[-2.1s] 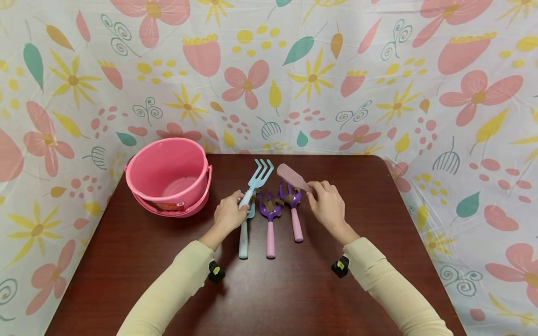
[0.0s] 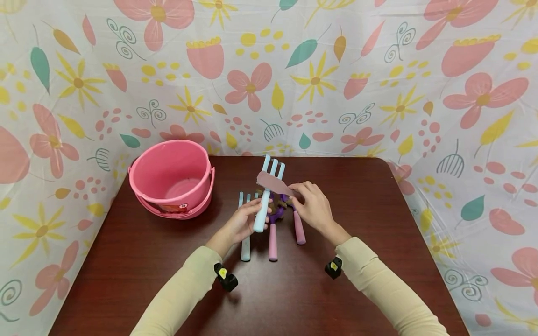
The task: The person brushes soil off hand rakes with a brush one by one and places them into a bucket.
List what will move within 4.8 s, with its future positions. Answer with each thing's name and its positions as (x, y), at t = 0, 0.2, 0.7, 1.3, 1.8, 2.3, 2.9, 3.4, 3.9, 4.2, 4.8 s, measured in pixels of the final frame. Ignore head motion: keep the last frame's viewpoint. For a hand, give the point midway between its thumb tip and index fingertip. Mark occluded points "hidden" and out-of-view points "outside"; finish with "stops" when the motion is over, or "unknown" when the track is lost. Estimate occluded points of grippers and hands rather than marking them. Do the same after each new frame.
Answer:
light blue hand rake: (266, 193) (266, 193) (267, 196) (268, 199) (269, 200) (267, 199) (267, 200) (268, 202) (269, 204) (267, 206) (262, 204)
pink brush: (277, 186) (278, 185) (282, 182) (293, 175) (297, 172) (283, 183) (279, 190) (285, 184) (293, 176) (298, 176) (301, 181)
left hand: (275, 202) (275, 203) (275, 207) (276, 211) (276, 212) (274, 210) (275, 210) (275, 213) (276, 216) (273, 218) (267, 215)
right hand: (299, 193) (300, 193) (303, 190) (311, 185) (315, 182) (304, 193) (300, 197) (304, 192) (311, 187) (316, 187) (319, 192)

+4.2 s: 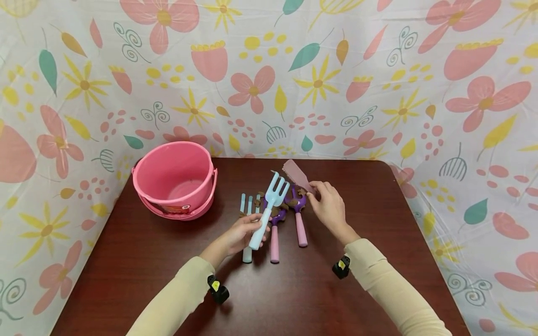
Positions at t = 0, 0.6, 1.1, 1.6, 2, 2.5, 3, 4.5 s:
light blue hand rake: (269, 207) (264, 206) (260, 209) (259, 207) (251, 202) (231, 187) (208, 177) (167, 166)
pink brush: (300, 178) (303, 183) (304, 188) (309, 192) (312, 195) (314, 195) (316, 195) (320, 196)
left hand: (275, 220) (270, 217) (265, 223) (260, 219) (248, 214) (227, 197) (204, 188) (160, 175)
right hand: (318, 189) (321, 193) (323, 198) (328, 202) (332, 204) (335, 205) (335, 203) (341, 206)

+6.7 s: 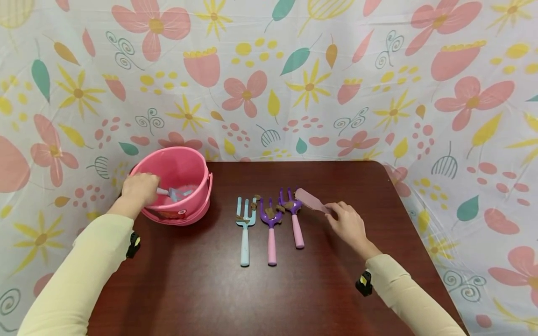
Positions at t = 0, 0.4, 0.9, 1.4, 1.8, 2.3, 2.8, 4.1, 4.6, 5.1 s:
light blue hand rake: (168, 192) (165, 196) (164, 197) (150, 196) stops
left hand: (165, 190) (164, 188) (161, 183) (174, 183) (191, 188) (215, 197) (236, 206) (253, 234) (255, 239) (250, 238)

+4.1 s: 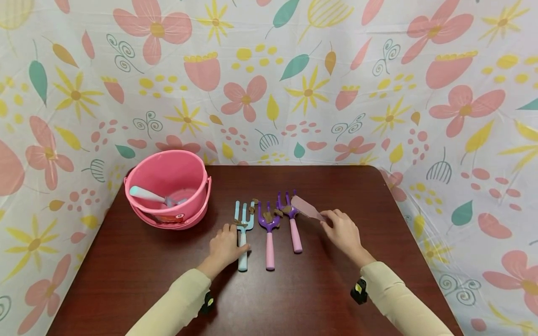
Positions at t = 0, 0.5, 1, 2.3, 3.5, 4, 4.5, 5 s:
light blue hand rake: (244, 233) (244, 233) (241, 233) (230, 228) (246, 213) (255, 212) stops
pink brush: (309, 210) (308, 210) (307, 212) (304, 211) (288, 201) (270, 204) stops
left hand: (251, 238) (253, 243) (249, 242) (231, 239) (244, 223) (252, 221) (255, 218) (255, 215)
right hand: (330, 219) (328, 219) (328, 221) (324, 220) (309, 209) (292, 211) (288, 210) (289, 207)

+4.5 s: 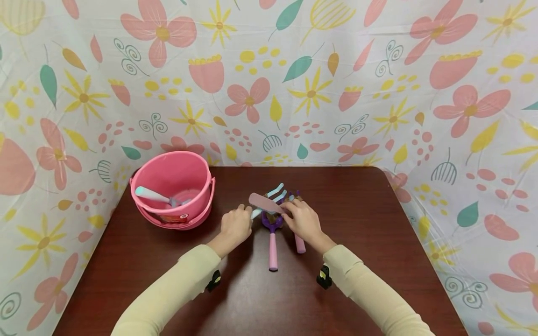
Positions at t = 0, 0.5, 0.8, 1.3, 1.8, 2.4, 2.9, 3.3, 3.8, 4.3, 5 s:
light blue hand rake: (257, 211) (258, 208) (258, 207) (256, 206) (255, 206) (252, 204) (253, 205) (257, 206) (256, 204) (250, 202) (242, 201)
pink brush: (268, 204) (271, 202) (273, 199) (279, 198) (281, 199) (287, 198) (285, 197) (273, 198) (276, 198) stops
left hand: (258, 218) (258, 215) (258, 215) (254, 216) (253, 216) (250, 215) (252, 215) (256, 216) (254, 215) (249, 214) (240, 214)
right hand: (291, 211) (293, 208) (295, 206) (300, 205) (303, 205) (311, 205) (307, 205) (295, 205) (297, 205) stops

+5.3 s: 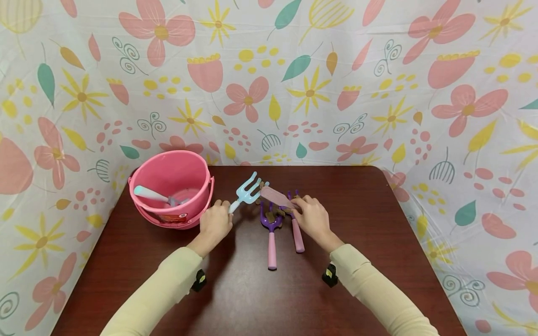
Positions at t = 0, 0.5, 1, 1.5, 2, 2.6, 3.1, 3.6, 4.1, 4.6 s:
light blue hand rake: (240, 201) (239, 201) (244, 203) (247, 204) (243, 200) (243, 200) (244, 201) (248, 204) stops
pink brush: (279, 199) (284, 198) (269, 197) (267, 198) (275, 196) (286, 197) (285, 200) (266, 202) stops
left hand: (237, 214) (238, 214) (243, 216) (246, 215) (242, 212) (242, 212) (242, 213) (249, 214) (253, 216) (252, 217)
right hand: (301, 206) (307, 205) (291, 204) (288, 204) (298, 204) (308, 204) (307, 207) (289, 209) stops

